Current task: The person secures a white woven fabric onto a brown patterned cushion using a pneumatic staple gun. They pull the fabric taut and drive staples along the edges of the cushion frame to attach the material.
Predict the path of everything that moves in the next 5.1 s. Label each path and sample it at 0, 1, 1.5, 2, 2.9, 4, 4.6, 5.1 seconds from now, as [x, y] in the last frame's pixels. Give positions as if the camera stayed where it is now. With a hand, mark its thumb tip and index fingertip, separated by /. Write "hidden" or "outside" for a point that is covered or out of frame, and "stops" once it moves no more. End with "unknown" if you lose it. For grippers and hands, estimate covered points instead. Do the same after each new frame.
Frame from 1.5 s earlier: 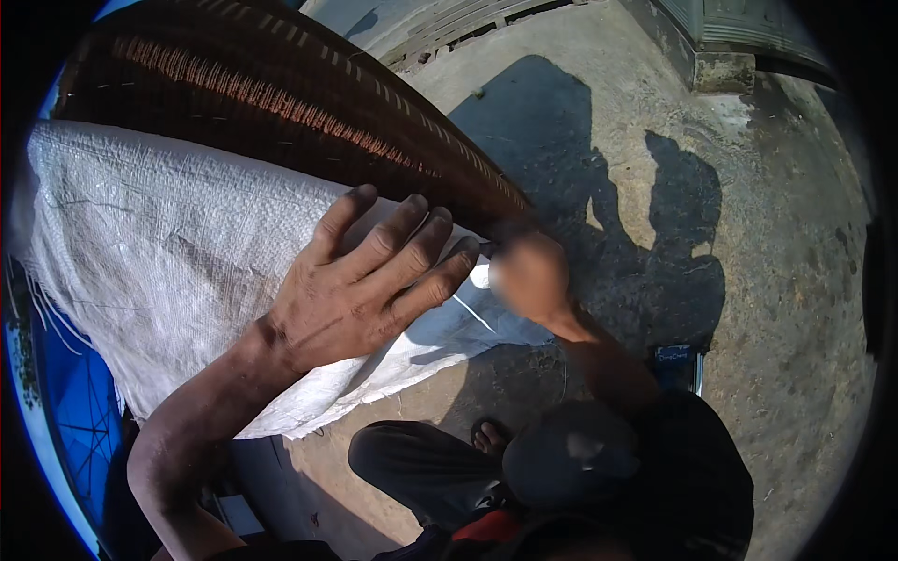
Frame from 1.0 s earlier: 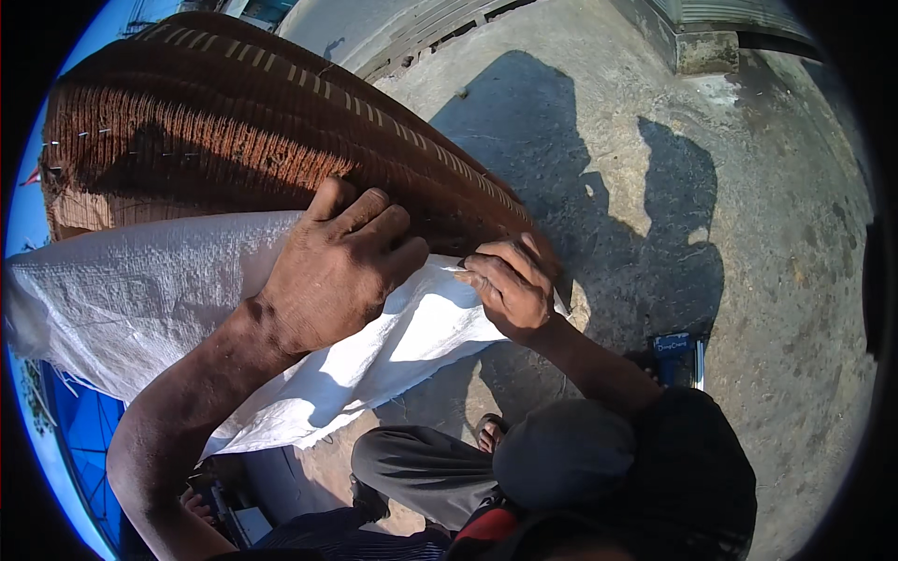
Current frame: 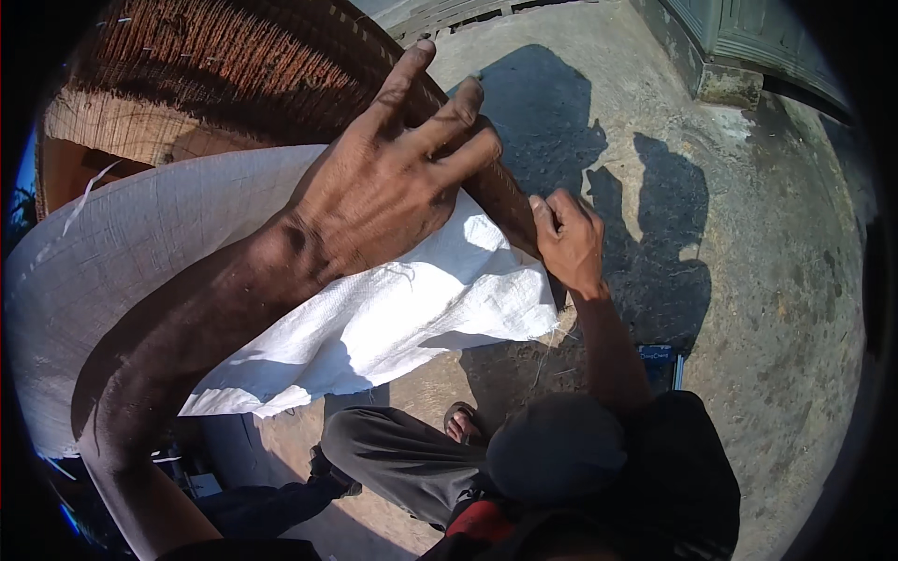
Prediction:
white woven fabric sheet: [182, 238] [187, 212] [206, 195] [205, 187] [260, 251] [279, 255] [289, 233] [284, 225]
blue pneumatic staple gun: [659, 367] [659, 367] [659, 367] [659, 367] hidden [667, 367] [643, 305] [545, 258]
left hand: [427, 189]/[463, 149] [417, 206]/[427, 207] [453, 194]/[465, 182] [478, 186]/[486, 145] [499, 221]/[484, 179] [502, 210]/[495, 174] [514, 218]/[493, 169] [509, 221]/[495, 177]
right hand: [535, 201]/[552, 210] [466, 261]/[486, 233] [504, 235]/[499, 226] [487, 225]/[503, 219] [581, 259]/[605, 270] [655, 367]/[670, 365] [642, 336]/[649, 307] [585, 261]/[558, 231]

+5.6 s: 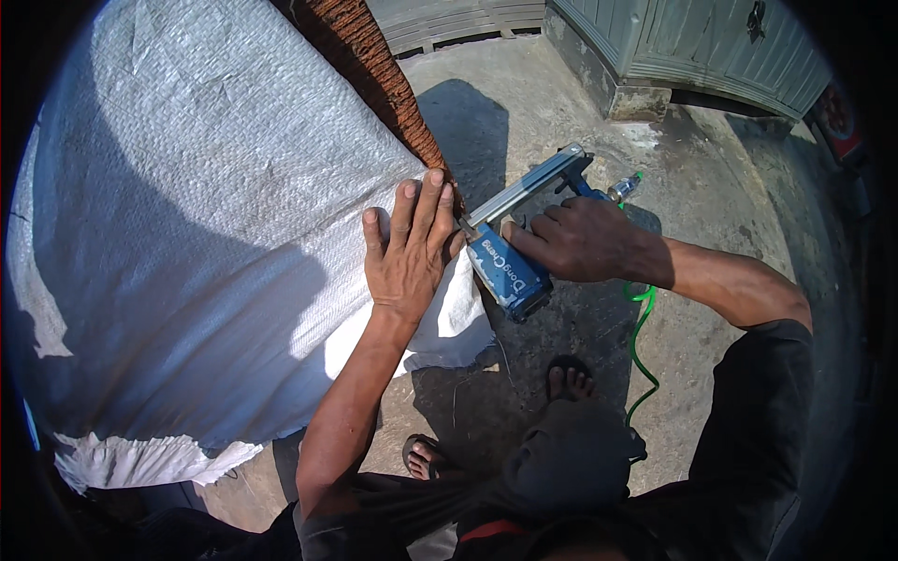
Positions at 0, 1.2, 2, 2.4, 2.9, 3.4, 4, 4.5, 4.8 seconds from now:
white woven fabric sheet: [224, 245] [180, 307] [171, 325] [182, 308] [202, 278] [204, 280] [208, 291] stops
blue pneumatic staple gun: [526, 241] [545, 253] [549, 242] [532, 219] [466, 30] [474, 100] [497, 179] [511, 210] [512, 227]
left hand: [458, 235]/[447, 187] outside outside outside outside outside unknown
right hand: [537, 251]/[514, 228] [556, 271]/[524, 223] [565, 264]/[530, 200] [564, 226]/[523, 170] [526, 56]/outside [526, 117]/[486, 61] [544, 182]/[504, 138] [549, 219]/[511, 178] [546, 241]/[514, 205]

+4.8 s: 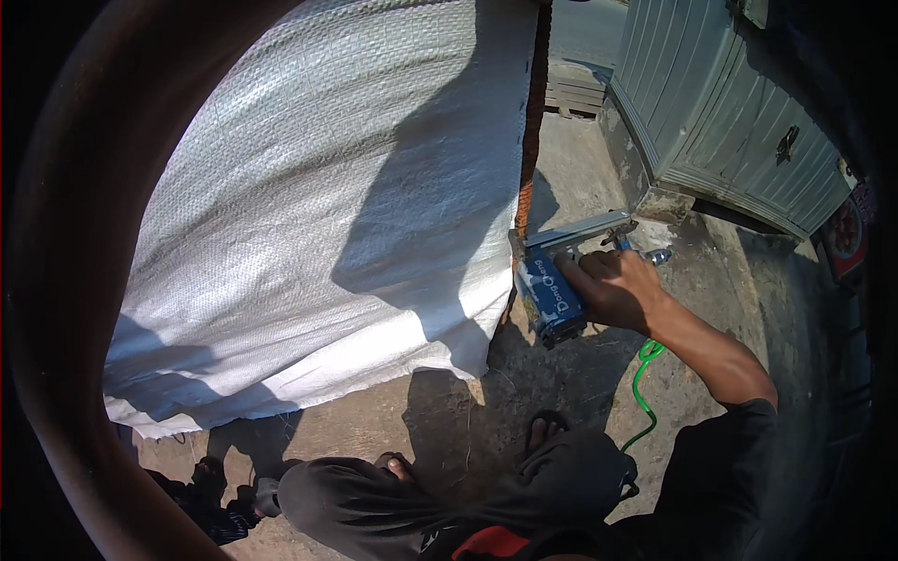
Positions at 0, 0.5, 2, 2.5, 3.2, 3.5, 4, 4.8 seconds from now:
white woven fabric sheet: [295, 231] [309, 232] [157, 307] [214, 286] [254, 291] [249, 311] [225, 309] [178, 310]
blue pneumatic staple gun: [561, 275] [567, 267] [371, 350] [458, 322] [432, 391] [414, 398] [422, 392] [428, 401]
left hand: outside outside [231, 381]/[229, 368] [238, 401]/[239, 394] [241, 403]/[253, 402] [257, 410]/[255, 413] [235, 409]/[231, 411] unknown
right hand: [576, 295]/[563, 260] [582, 285]/[568, 242] [381, 377]/[349, 353] [460, 347]/[464, 340] [438, 410]/[447, 405] [418, 418]/[426, 411] [429, 415]/[434, 403] [434, 428]/[444, 402]

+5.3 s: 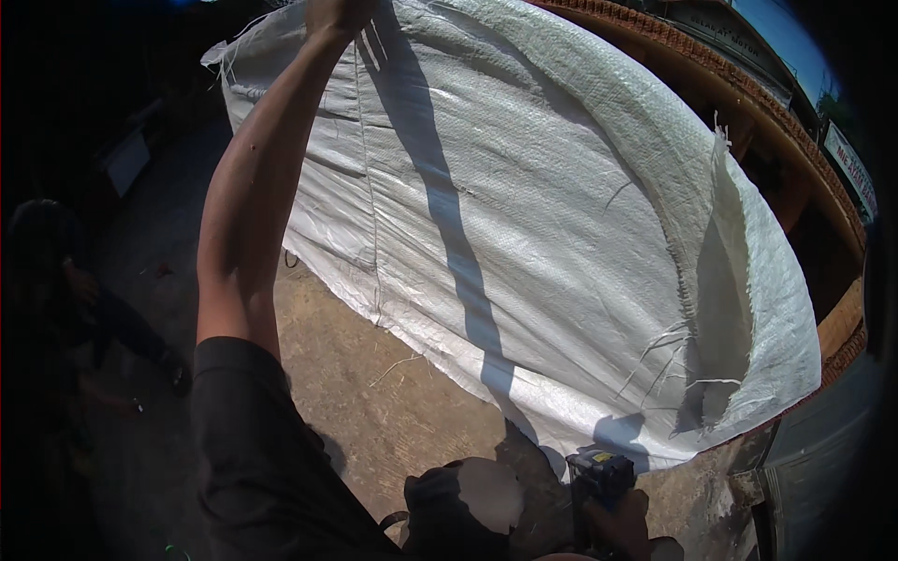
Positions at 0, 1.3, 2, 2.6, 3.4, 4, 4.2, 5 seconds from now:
white woven fabric sheet: [491, 224] [621, 302] [621, 302] [621, 302] [621, 302] [621, 302] [636, 298] [663, 282]
blue pneumatic staple gun: [598, 484] [732, 475] [751, 493] [760, 517] [763, 509] [765, 510] [798, 490] [750, 448]
strip of metal staples: hidden [468, 362] [709, 469] [707, 479] hidden hidden hidden hidden
left hand: outside [472, 372]/[469, 351] [703, 513]/[712, 482] [705, 489]/[708, 477] [752, 525]/[770, 486] [766, 467]/[758, 460] [681, 447]/[684, 433] [832, 210]/[840, 184]
right hand: [588, 499]/[593, 496] [733, 503]/[728, 475] [740, 519]/[740, 477] [763, 529]/[780, 498] [759, 525]/[774, 494] [754, 533]/[766, 503] [777, 512]/[785, 492] [748, 471]/[761, 440]

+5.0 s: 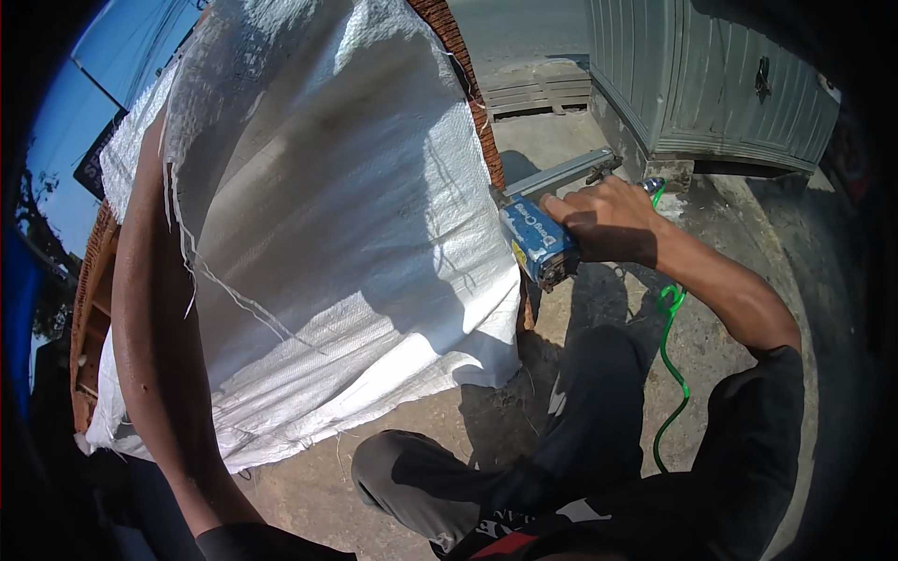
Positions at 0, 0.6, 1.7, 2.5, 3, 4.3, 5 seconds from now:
white woven fabric sheet: [316, 252] [293, 236] [307, 229] [316, 212] [318, 219] [345, 225] [374, 231]
blue pneumatic staple gun: [547, 224] [518, 325] [567, 68] [532, 13] [528, 29] [548, 116] [566, 411]
left hand: [246, 65]/[250, 19] outside outside outside outside outside [489, 127]/[483, 98]
right hand: [578, 235]/[547, 206] [544, 344]/[521, 307] [569, 106]/[548, 39] [568, 34]/outside [560, 54]/outside [579, 136]/[541, 80] [559, 432]/[564, 408]

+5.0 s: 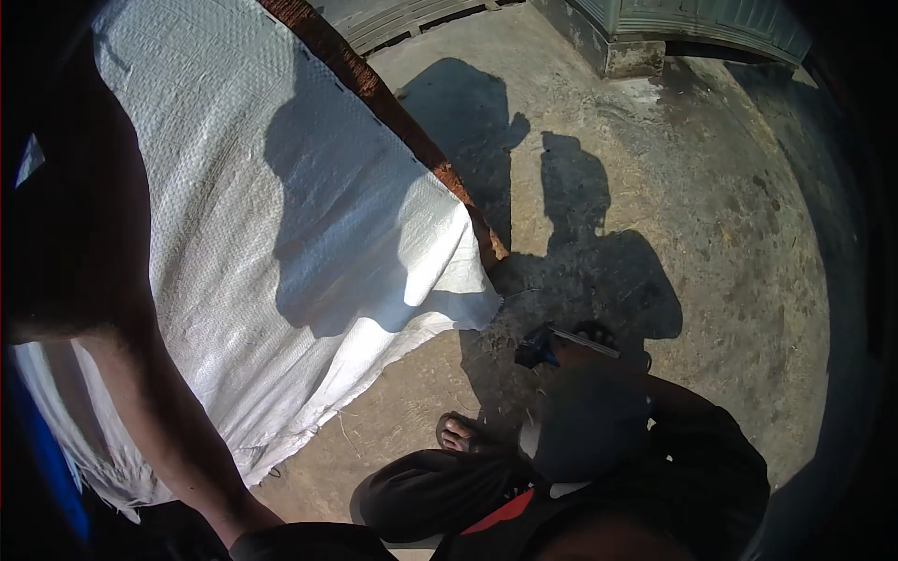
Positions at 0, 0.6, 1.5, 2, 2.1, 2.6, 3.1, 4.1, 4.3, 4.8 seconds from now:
white woven fabric sheet: [246, 238] [232, 274] [245, 291] [252, 301] [256, 299] [260, 298] [268, 297] [277, 298] [272, 298] [266, 298]
blue pneumatic staple gun: [558, 346] [548, 359] [548, 359] [548, 359] [548, 359] [548, 359] [548, 359] [556, 265] [534, 273] [529, 273]
left hand: [250, 48]/[190, 15] [442, 331]/[451, 314] [476, 321]/[479, 309] [491, 345]/[496, 329] [491, 345]/[496, 329] [465, 295]/[481, 266] [474, 286]/[493, 262] [484, 290]/[497, 266] [491, 288]/[499, 264] [483, 292]/[493, 265]
right hand: [556, 369]/[555, 338] [480, 307]/[473, 292] [494, 316]/[486, 298] [498, 316]/[498, 303] [502, 318]/[497, 301] [492, 266]/[500, 254] [503, 258]/[510, 253] [574, 277]/[553, 257] [549, 279]/[526, 266] [540, 279]/[524, 266]

